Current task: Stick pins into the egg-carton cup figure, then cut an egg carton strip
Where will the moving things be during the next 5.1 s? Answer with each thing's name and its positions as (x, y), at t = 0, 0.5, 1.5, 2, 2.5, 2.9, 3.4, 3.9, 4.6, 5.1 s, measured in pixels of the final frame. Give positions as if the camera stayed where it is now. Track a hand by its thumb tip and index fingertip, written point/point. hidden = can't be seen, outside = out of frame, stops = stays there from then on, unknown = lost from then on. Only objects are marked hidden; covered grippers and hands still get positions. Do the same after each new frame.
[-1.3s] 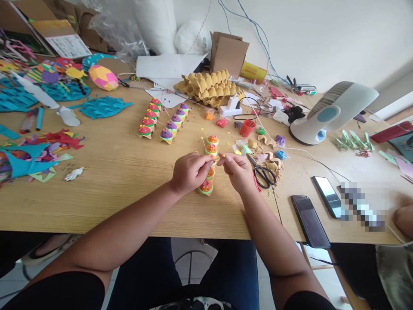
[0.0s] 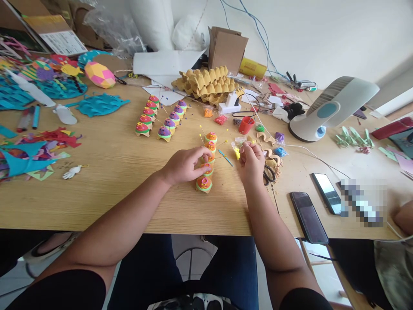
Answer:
orange and green egg-carton cup figure: (208, 162) (207, 162) (209, 149) stops
thin wooden pin: (231, 157) (222, 158) (217, 159) (219, 156) stops
left hand: (209, 168)/(209, 157) (202, 158)/(198, 168) (200, 151)/(199, 161) (200, 152)/(199, 160) (200, 154)/(198, 161) (209, 179)/(201, 159) (207, 175)/(204, 161) (208, 174)/(204, 161) (207, 165)/(202, 156) (202, 159)/(206, 150)
right hand: (244, 141)/(245, 150) (226, 154)/(231, 157) (220, 159)/(219, 159) (220, 153)/(222, 154) (223, 153)/(224, 154) (225, 151)/(225, 152) (223, 152)/(224, 154) stops

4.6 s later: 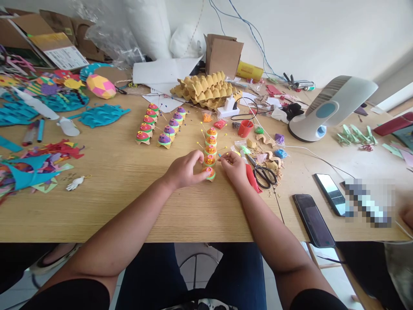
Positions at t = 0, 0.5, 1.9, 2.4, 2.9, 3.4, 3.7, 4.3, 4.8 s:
left hand: (207, 171)/(202, 162) (202, 165)/(206, 155) stops

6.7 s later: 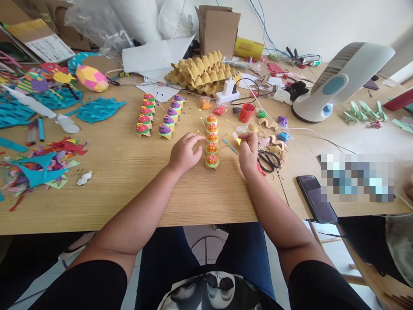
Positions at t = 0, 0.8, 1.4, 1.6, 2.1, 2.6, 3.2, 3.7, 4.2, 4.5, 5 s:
thin wooden pin: (230, 144) (217, 147) (217, 149) (217, 150) (217, 152) (230, 146) (227, 145) (227, 146) (226, 146) (222, 145) (214, 154)
yellow-tipped wooden pin: hidden hidden hidden hidden hidden (193, 132) (190, 136) (197, 150) (196, 153) (198, 147) (212, 150)
left hand: (200, 147)/(206, 139) (213, 153)/(213, 145) (214, 157)/(215, 152) (212, 157)/(215, 153) (206, 149)/(205, 149) (189, 134)/(193, 133) (187, 131)/(190, 137) (195, 147)/(196, 147) (196, 150)/(194, 152) (202, 140)/(198, 142) (214, 150)/(212, 150)
right hand: (242, 143)/(242, 138) (215, 151)/(215, 142) (215, 154)/(214, 153) (215, 154)/(215, 157) (218, 147)/(220, 151) (246, 133)/(242, 136) (236, 139)/(233, 144) (234, 140)/(231, 145) (233, 140)/(229, 145) (225, 144)/(221, 146) (213, 158)/(215, 164)

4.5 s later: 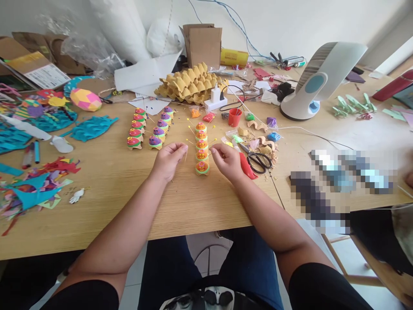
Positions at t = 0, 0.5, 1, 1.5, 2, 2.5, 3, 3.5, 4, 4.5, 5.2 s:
thin wooden pin: (209, 151) (201, 161) (203, 162) (202, 163) (203, 162) (210, 161) (209, 161) (209, 161) (206, 160) stops
yellow-tipped wooden pin: (186, 155) (199, 157) (200, 158) (199, 159) (200, 158) (202, 163) (204, 168) (207, 173) (200, 154) (200, 156) (197, 154)
left hand: (189, 148)/(187, 150) (200, 157)/(200, 156) (201, 159)/(201, 158) (200, 160)/(200, 161) (201, 159)/(202, 159) (210, 184)/(211, 183) (209, 181)/(212, 179) (207, 172)/(208, 171) (198, 157)/(201, 150) (199, 158)/(199, 154) (196, 154)/(197, 149)
right hand: (211, 150)/(209, 152) (200, 164)/(203, 170) (204, 165)/(210, 170) (202, 167)/(209, 172) (203, 166)/(211, 171) (211, 156)/(217, 164) (210, 156)/(217, 164) (210, 157)/(215, 164) (206, 161)/(212, 168) (205, 161)/(212, 168) (202, 162)/(210, 170)

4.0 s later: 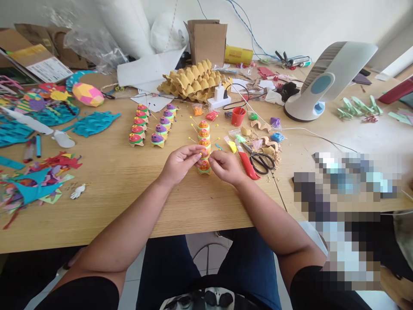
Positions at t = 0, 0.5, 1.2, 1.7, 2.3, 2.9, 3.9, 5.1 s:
left hand: (201, 156)/(204, 149) (202, 156)/(202, 153) (199, 152)/(200, 148) (201, 154)/(197, 152) (203, 155)/(203, 157) (200, 154)/(199, 158) (198, 152)/(197, 154) (208, 167)/(211, 167)
right hand: (208, 160)/(215, 167) (208, 160)/(214, 168) (205, 161)/(212, 169) (203, 159)/(201, 158) (204, 158)/(203, 156) (203, 161)/(204, 163) (204, 158)/(205, 161) (209, 148)/(202, 153)

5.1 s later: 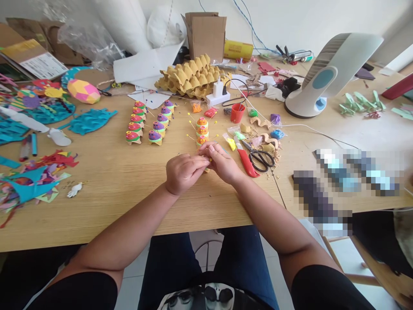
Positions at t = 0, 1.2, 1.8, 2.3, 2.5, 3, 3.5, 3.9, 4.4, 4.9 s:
thin wooden pin: hidden (209, 147) (205, 149) (203, 151) (203, 153) (202, 154) (202, 152) stops
left hand: (206, 165)/(209, 164) (200, 155)/(195, 153) (194, 153)/(197, 150) (196, 152)/(196, 149) (198, 153)/(197, 151) (197, 153)/(195, 153) (197, 153)/(197, 146) (197, 152)/(198, 149) (196, 150)/(197, 150) (192, 148)/(197, 148)
right hand: (207, 145)/(200, 150) (206, 149)/(201, 150) (205, 151)/(204, 153) (202, 153)/(202, 155) stops

